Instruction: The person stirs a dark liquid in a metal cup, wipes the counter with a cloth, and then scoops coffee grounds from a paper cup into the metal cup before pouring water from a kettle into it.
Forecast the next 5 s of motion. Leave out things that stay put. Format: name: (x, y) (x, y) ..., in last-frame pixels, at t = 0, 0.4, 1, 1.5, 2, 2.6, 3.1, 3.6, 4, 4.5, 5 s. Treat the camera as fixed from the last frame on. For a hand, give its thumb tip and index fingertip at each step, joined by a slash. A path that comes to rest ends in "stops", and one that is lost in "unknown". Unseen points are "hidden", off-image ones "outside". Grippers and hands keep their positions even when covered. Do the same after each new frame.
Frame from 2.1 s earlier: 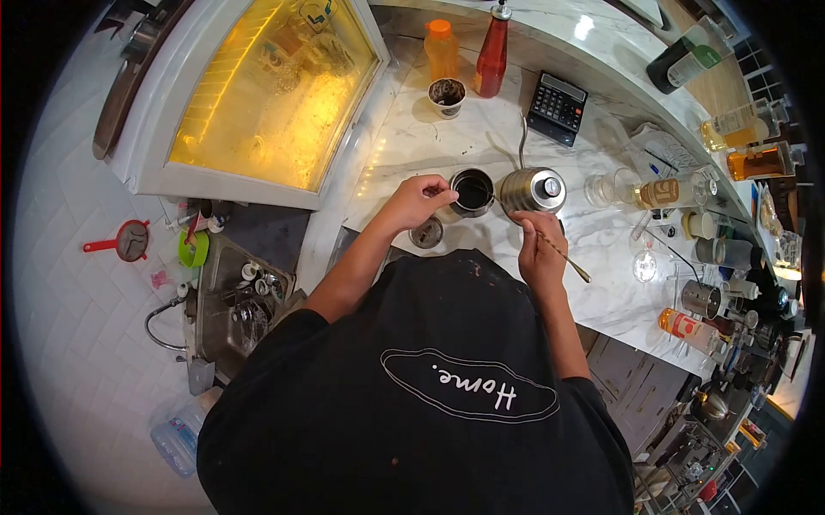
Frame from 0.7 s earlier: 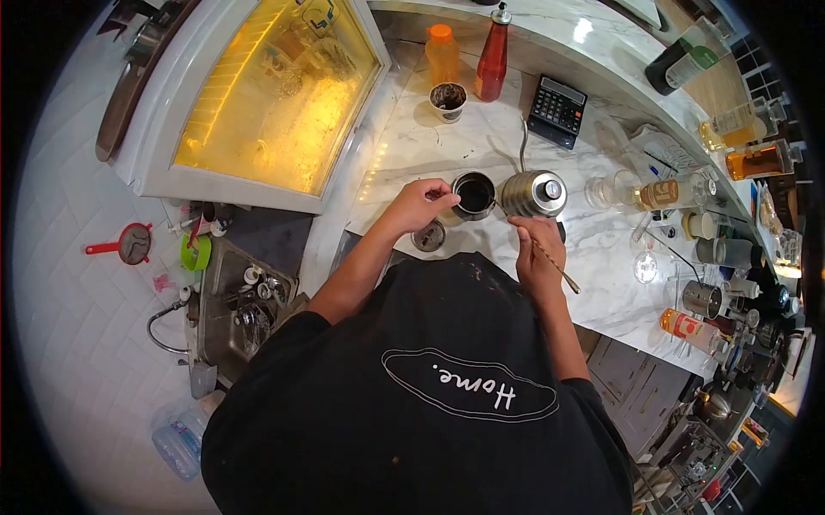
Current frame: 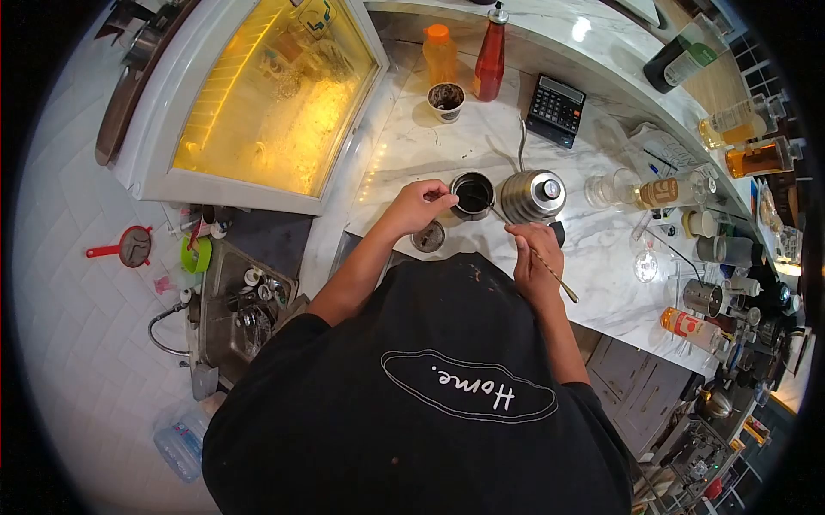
long twisted metal bar spoon: (526, 243) (526, 244) (527, 243) (528, 240) (527, 243) (525, 240) (525, 234) (539, 247) (541, 269) (498, 261) (485, 257)
left hand: (455, 201)/(448, 203) (457, 200)/(448, 202) (457, 200)/(447, 204) (455, 198)/(444, 209) (455, 199)/(447, 204) (457, 200)/(448, 204) (456, 200)/(449, 204) (457, 200)/(449, 195) (411, 212)/(406, 210) (408, 230)/(409, 222) (409, 230)/(412, 222)
right hand: (515, 234)/(512, 229) (517, 233)/(513, 229) (522, 233)/(513, 230) (519, 229)/(514, 226) (520, 234)/(513, 228) (512, 229)/(508, 224) (517, 222)/(510, 217) (539, 231)/(524, 226) (555, 267)/(535, 261) (513, 256)/(497, 256) (504, 255)/(488, 254)

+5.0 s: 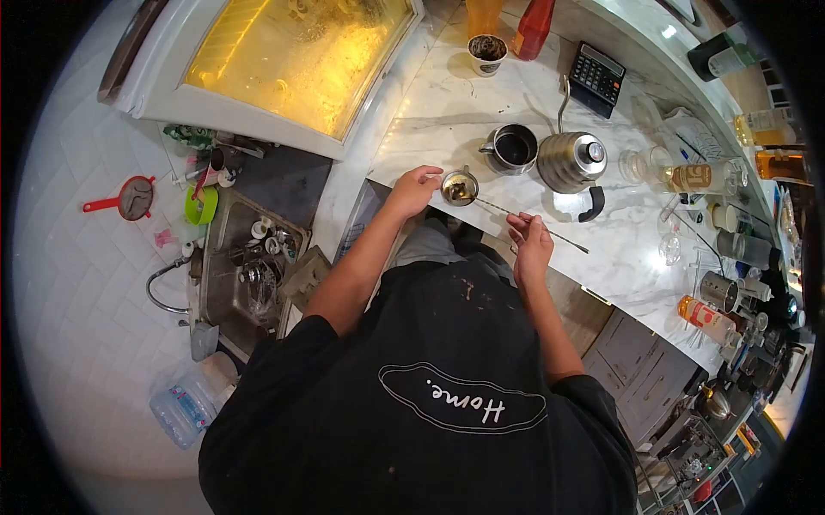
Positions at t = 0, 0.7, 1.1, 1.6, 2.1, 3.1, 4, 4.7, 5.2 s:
long twisted metal bar spoon: (518, 216) (574, 211) (596, 193) (594, 185) (596, 181) (614, 192) (613, 166) (611, 129) (596, 139)
round metal coffee filter press disc: (459, 188) (493, 165) (516, 145) stops
paper cup of coffee grounds: (487, 54) (487, 54) (487, 54) (487, 54) (487, 54) (487, 54) (487, 54) (487, 55) (482, 83)
left hand: (438, 182)/(440, 174) (438, 167)/(441, 160) (480, 160)/(475, 136) (481, 159)/(479, 146) (486, 150)/(485, 145) (455, 171)/(452, 160) (452, 115)/(444, 98) (499, 78)/(475, 45) (496, 108)/(480, 57)
right hand: (538, 216)/(520, 214) (609, 223)/(587, 214) (622, 197)/(602, 190) (606, 180)/(584, 177) (597, 172)/(576, 173) (636, 199)/(612, 187) (640, 173)/(613, 162) (640, 133)/(613, 127) (628, 149)/(596, 137)

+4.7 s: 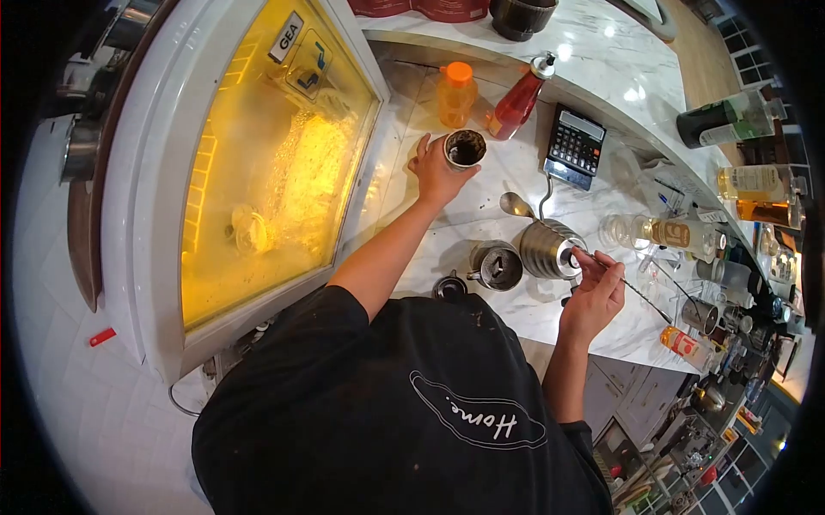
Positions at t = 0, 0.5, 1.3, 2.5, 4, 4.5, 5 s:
long twisted metal bar spoon: (593, 259) (577, 309) (503, 387) (544, 379) (526, 338) (576, 342) (582, 315)
paper cup of coffee grounds: (464, 149) (470, 238) (432, 328) (444, 334) (445, 292) (473, 287) (448, 299)
left hand: (477, 172)/(450, 135) (483, 247)/(466, 208) (457, 318)/(421, 299) (469, 327)/(437, 303) (469, 288)/(428, 264) (479, 299)/(458, 265) (465, 307)/(428, 282)
right hand: (621, 266)/(596, 253) (604, 321)/(577, 303) (518, 393)/(499, 376) (545, 371)/(514, 359) (527, 329)/(506, 315) (605, 349)/(583, 338) (584, 310)/(565, 301)

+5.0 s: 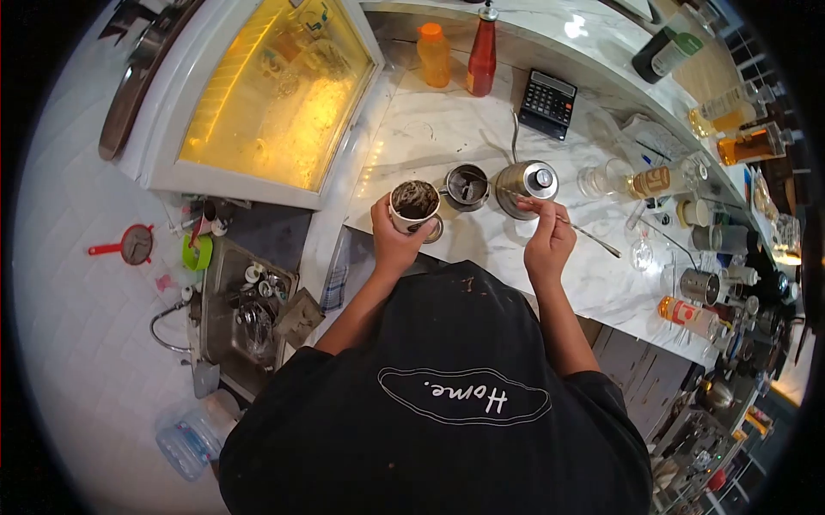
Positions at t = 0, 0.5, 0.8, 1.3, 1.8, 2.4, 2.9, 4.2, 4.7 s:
long twisted metal bar spoon: (545, 212) (558, 216) (581, 224) (548, 286) (506, 269) (488, 234) (491, 204) (525, 193) (528, 203)
paper cup of coffee grounds: (414, 206) (424, 226) (440, 234) (454, 249) (432, 219) (433, 196) (423, 171) (434, 161) (442, 185)
left hand: (432, 221)/(398, 196) (447, 238)/(408, 216) (459, 243)/(419, 224) (482, 254)/(429, 228) (463, 233)/(406, 193) (451, 222)/(424, 166) (450, 195)/(405, 144) (428, 204)/(440, 134) (418, 227)/(461, 165)
right hand: (545, 203)/(526, 199) (566, 211)/(545, 207) (601, 224)/(580, 216) (555, 279)/(534, 277) (495, 255)/(487, 253) (483, 215)/(472, 211) (486, 190)/(478, 183) (525, 179)/(502, 175) (543, 197)/(516, 196)

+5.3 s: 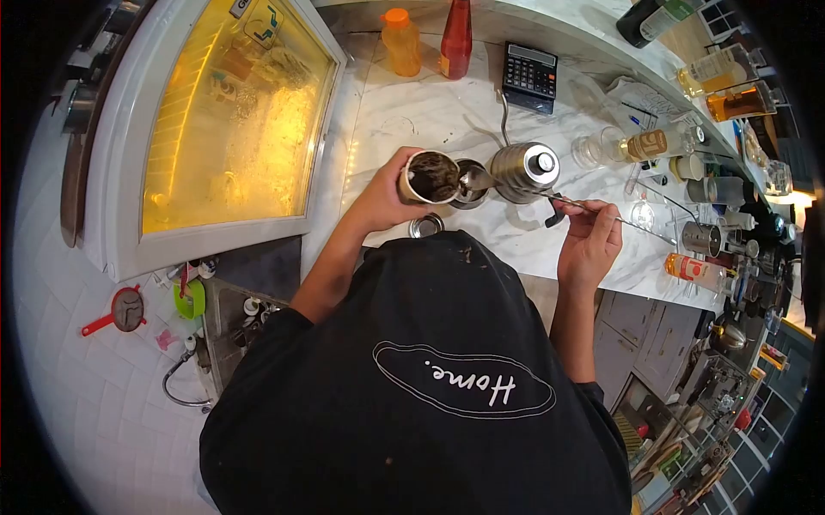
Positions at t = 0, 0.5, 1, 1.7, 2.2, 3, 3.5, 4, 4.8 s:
long twisted metal bar spoon: (575, 205) (545, 216) (546, 214) (564, 209) (568, 212) (510, 238) (502, 240) stops
paper cup of coffee grounds: (429, 179) (405, 178) (413, 184) (411, 183) (426, 184) (430, 186) (429, 185) (427, 189) (427, 196)
left hand: (431, 211)/(430, 158) (415, 207)/(403, 164) (420, 212)/(411, 164) (417, 211)/(410, 162) (438, 218)/(423, 160) (448, 221)/(421, 152) (445, 214)/(420, 153) (445, 219)/(420, 156) (439, 218)/(424, 164)
right hand: (613, 211)/(587, 206) (556, 215)/(540, 206) (555, 210)/(537, 205) (576, 209)/(559, 203) (611, 216)/(586, 208) (515, 237)/(504, 226) (501, 238)/(494, 227) (493, 245)/(485, 235) (482, 237)/(483, 235)

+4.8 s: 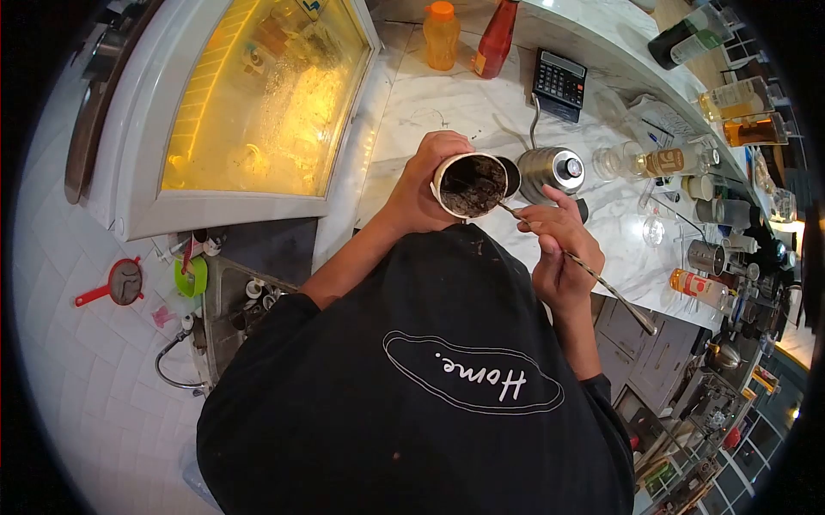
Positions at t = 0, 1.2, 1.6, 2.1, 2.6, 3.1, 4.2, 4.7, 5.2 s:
long twisted metal bar spoon: (549, 239) (579, 197) (562, 197) (563, 202) (566, 202) (593, 230) (529, 245) (550, 241) (567, 231)
paper cup of coffee grounds: (469, 185) (468, 193) (464, 187) (459, 173) (467, 177) (445, 184) stops
left hand: (476, 209)/(472, 153) (480, 214)/(473, 160) (478, 200)/(458, 153) (478, 184)/(438, 145) (476, 190)/(447, 145) (456, 203)/(424, 163) (447, 203)/(415, 166) (446, 205)/(412, 169) (455, 206)/(417, 169)
right hand: (532, 228)/(532, 227) (570, 181)/(544, 183) (568, 184)/(544, 183) (564, 185)/(535, 190) (595, 195)/(568, 197) (626, 240)/(608, 234) (521, 238)/(526, 233) (556, 242)/(544, 231) (573, 229)/(552, 222)

